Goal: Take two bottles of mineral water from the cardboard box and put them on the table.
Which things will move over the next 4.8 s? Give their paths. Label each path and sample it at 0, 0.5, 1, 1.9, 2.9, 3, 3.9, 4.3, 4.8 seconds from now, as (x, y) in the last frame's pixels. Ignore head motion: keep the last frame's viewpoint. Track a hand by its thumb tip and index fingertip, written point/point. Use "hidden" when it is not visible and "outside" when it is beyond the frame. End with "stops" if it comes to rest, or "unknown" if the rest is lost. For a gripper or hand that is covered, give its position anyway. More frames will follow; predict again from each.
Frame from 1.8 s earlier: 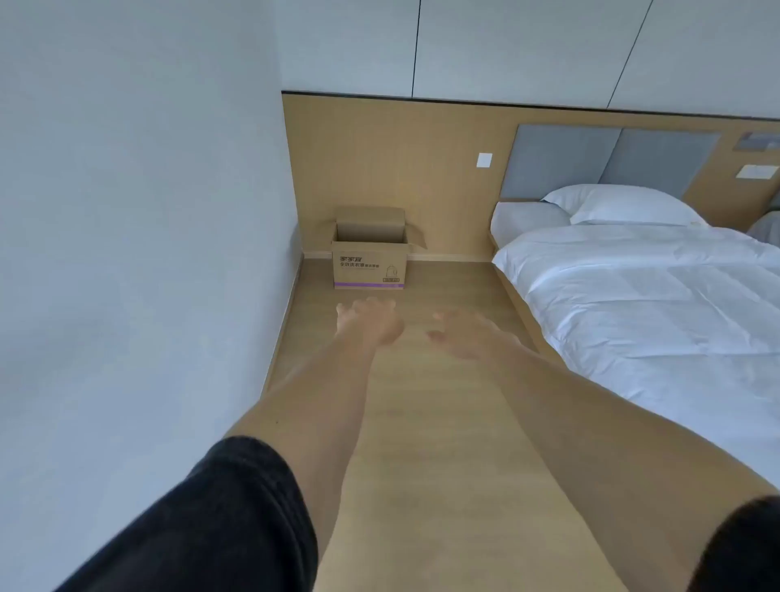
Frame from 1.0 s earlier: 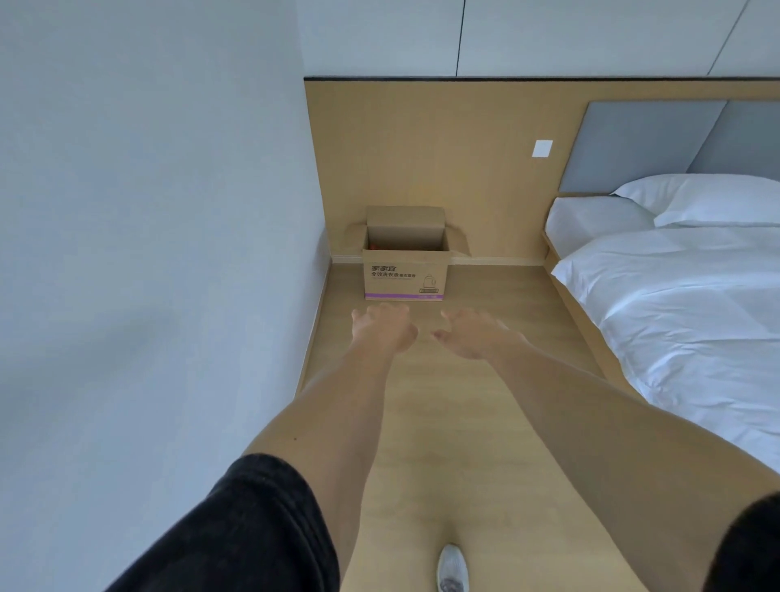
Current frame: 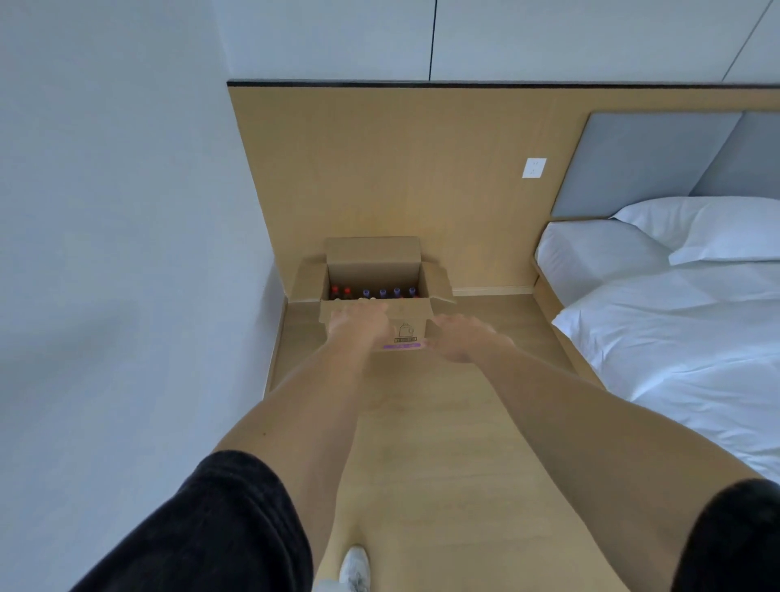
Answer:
water bottle with white cap and red-and-white label: hidden hidden (372, 304) (372, 304) (372, 304) (372, 304) (374, 308) (374, 305) (368, 263)
water bottle with white cap and red-and-white label: hidden hidden hidden (385, 313) (385, 313) (385, 313) (384, 317) (384, 314) (383, 273)
left hand: (383, 326)/(381, 315) (363, 273)/(359, 268) (369, 225)/(363, 226) (366, 204)/(362, 205) (363, 273)/(361, 272) (363, 280)/(360, 281) (371, 312)/(370, 306) (372, 307)/(372, 302) (371, 259)/(371, 260)
right hand: (424, 339)/(434, 322) (397, 274)/(407, 267) (395, 223)/(401, 218) (383, 200)/(390, 196) (390, 278)/(393, 277) (388, 285)/(390, 284) (387, 320)/(383, 315) (384, 315)/(383, 312) (384, 269)/(383, 269)

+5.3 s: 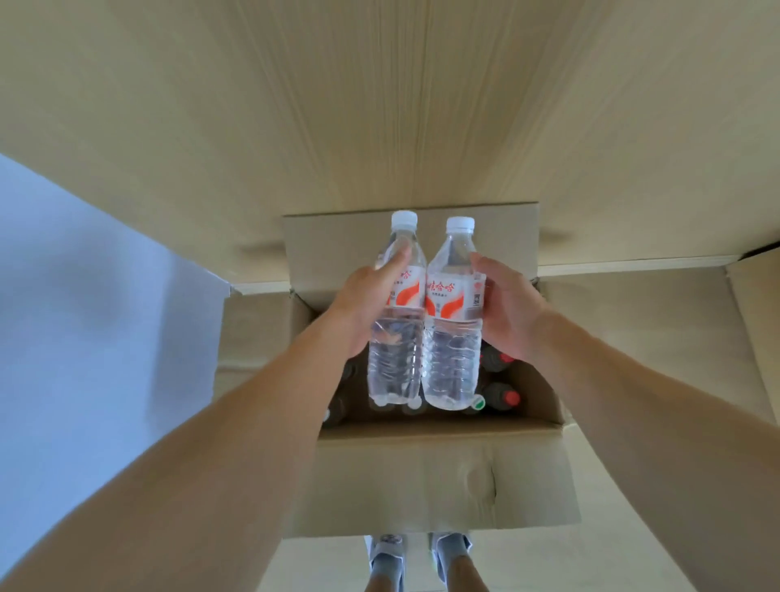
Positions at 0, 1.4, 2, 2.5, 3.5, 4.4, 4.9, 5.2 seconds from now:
water bottle with white cap and red-and-white label: (397, 315) outside hidden hidden hidden hidden hidden hidden
water bottle with white cap and red-and-white label: (453, 317) outside hidden hidden hidden hidden hidden hidden
left hand: (413, 247)/(418, 282) outside unknown
right hand: (465, 259)/(442, 269) outside unknown

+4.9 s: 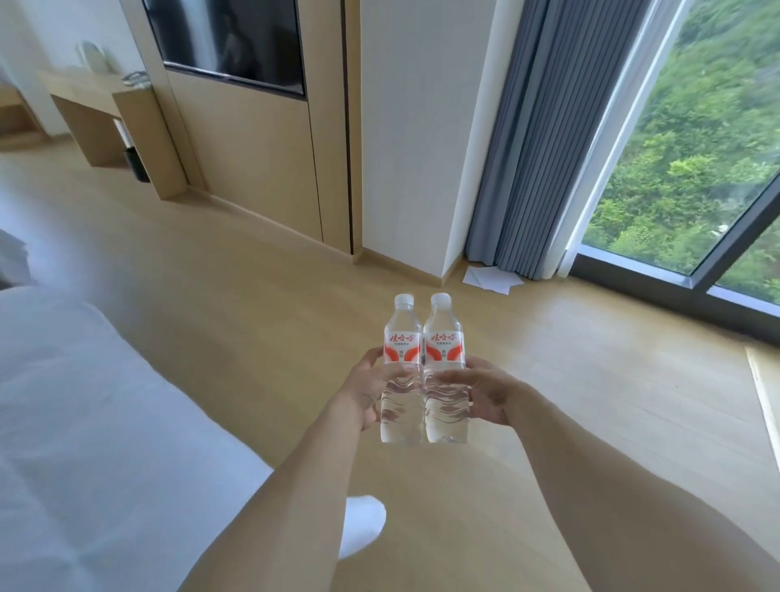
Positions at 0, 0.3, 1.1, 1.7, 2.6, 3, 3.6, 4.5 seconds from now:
water bottle with white cap and red-and-white label: (402, 371) (367, 310) (292, 238) (212, 178) (139, 137) (107, 128) (57, 115) (35, 100)
water bottle with white cap and red-and-white label: (445, 371) (402, 309) (315, 228) (234, 173) (157, 132) (125, 123) (77, 113) (49, 95)
left hand: (417, 372)/(403, 353) (381, 310)/(366, 298) (302, 232)/(285, 233) (222, 173)/(205, 175) (145, 133)/(131, 133) (112, 123)/(98, 125) (62, 111)/(52, 114) (39, 94)/(28, 99)
right hand: (432, 383)/(430, 367) (393, 315)/(391, 310) (311, 230)/(306, 232) (231, 176)/(227, 177) (153, 132)/(150, 136) (121, 121)/(119, 128) (71, 113)/(73, 116) (43, 91)/(44, 99)

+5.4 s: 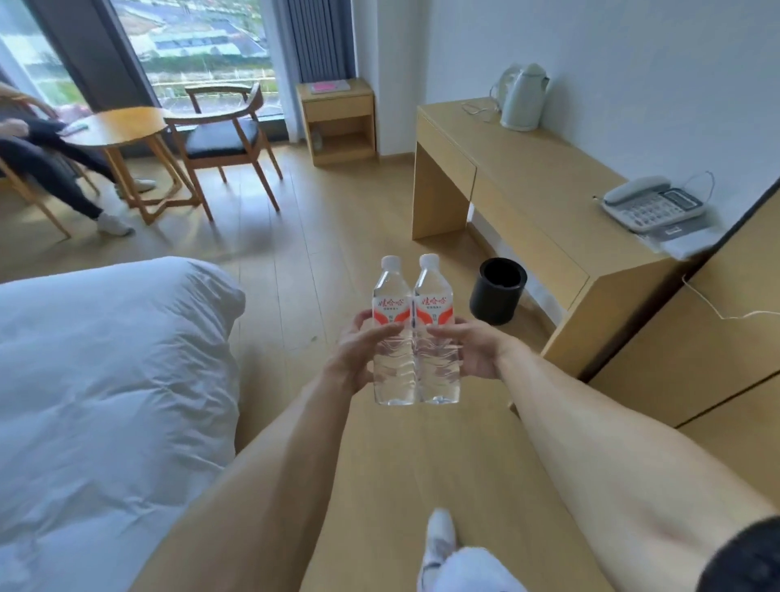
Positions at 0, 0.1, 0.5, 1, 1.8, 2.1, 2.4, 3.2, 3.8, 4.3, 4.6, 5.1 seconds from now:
water bottle with white cap and red-and-white label: (394, 333) (391, 310) (390, 222) (409, 173) (454, 115) (487, 109) (518, 104) (545, 112) (546, 107) (561, 101) stops
water bottle with white cap and red-and-white label: (436, 332) (433, 310) (420, 226) (435, 181) (476, 125) (506, 117) (536, 114) (560, 125) (559, 114) (558, 113) (558, 114) (574, 112)
left hand: (406, 331)/(388, 315) (404, 305)/(387, 292) (399, 212)/(386, 208) (417, 164)/(408, 165) (460, 110)/(460, 107) (488, 108)/(491, 102) (513, 108)/(523, 96) (537, 112)/(549, 104) (544, 104)/(554, 89) (561, 98)/(571, 84) (564, 99)/(574, 84) (551, 97)/(567, 86)
right hand: (425, 336)/(422, 328) (422, 309)/(420, 305) (413, 217)/(408, 223) (427, 168)/(425, 174) (461, 112)/(470, 112) (491, 104)/(503, 106) (522, 108)/(536, 101) (545, 119)/(562, 116) (551, 102)/(570, 94) (551, 104)/(571, 92) (553, 104)/(572, 94) (571, 103)/(589, 92)

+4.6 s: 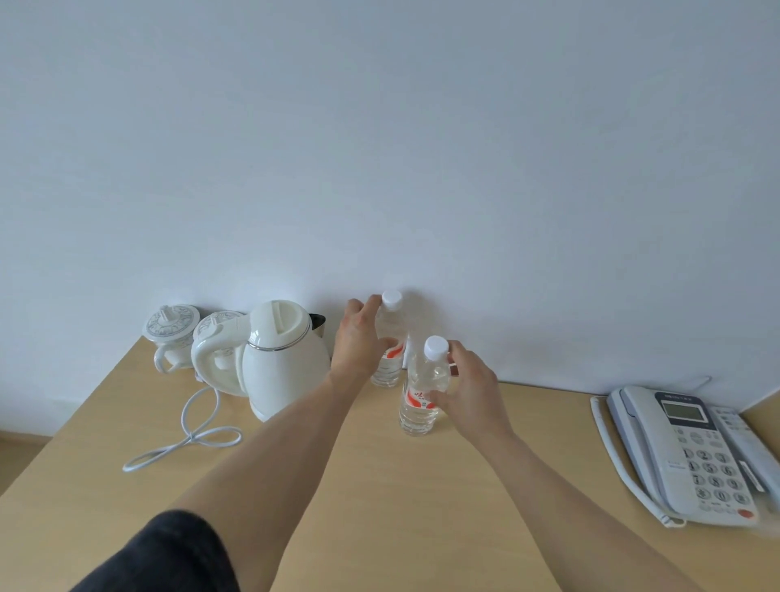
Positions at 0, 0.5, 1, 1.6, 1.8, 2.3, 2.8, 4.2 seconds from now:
water bottle with white cap and red-and-white label: (425, 387) (425, 353) (424, 345) (425, 346) (426, 347) (426, 347) (426, 347) hidden
left hand: (394, 344)/(383, 308) (363, 351)/(369, 314) (365, 352)/(380, 311) (361, 360)/(376, 306) (362, 345)/(365, 296) (421, 261)/(413, 244) (601, 396)/(599, 371) unknown
right hand: (420, 391)/(436, 354) (425, 354)/(437, 321) (420, 349)/(439, 315) (434, 351)/(439, 319) (452, 354)/(450, 314) (488, 332)/(499, 310) (658, 446)/(671, 425) unknown

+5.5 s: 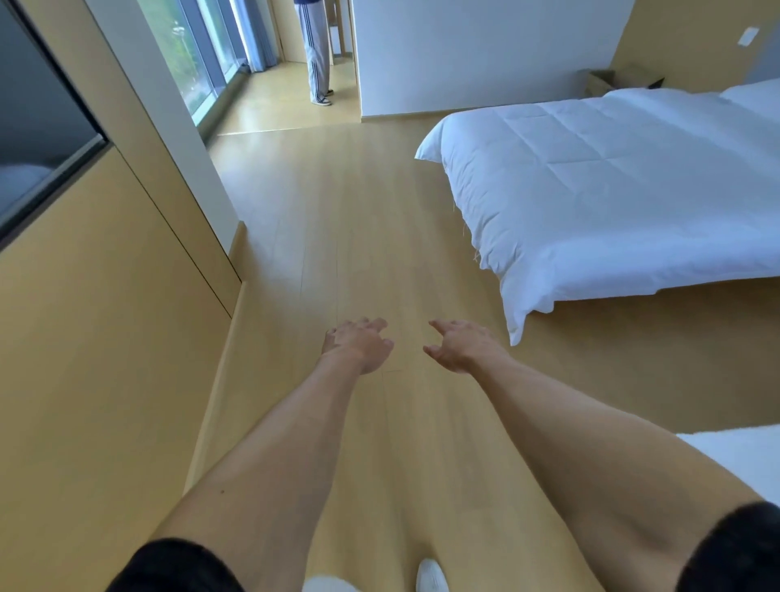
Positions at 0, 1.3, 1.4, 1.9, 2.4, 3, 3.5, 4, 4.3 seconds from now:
left hand: (389, 337)/(382, 320) (348, 157)/(348, 155) (348, 148)/(346, 147) (353, 113)/(351, 113) (358, 85)/(359, 86) (368, 71)/(370, 72) (382, 54)/(383, 56) (411, 45)/(414, 48) (428, 41)/(431, 44)
right hand: (425, 343)/(433, 318) (361, 159)/(369, 153) (361, 151)/(369, 146) (364, 120)/(369, 118) (369, 91)/(376, 89) (379, 72)/(385, 73) (391, 57)/(396, 57) (419, 47)/(426, 48) (430, 42)/(438, 43)

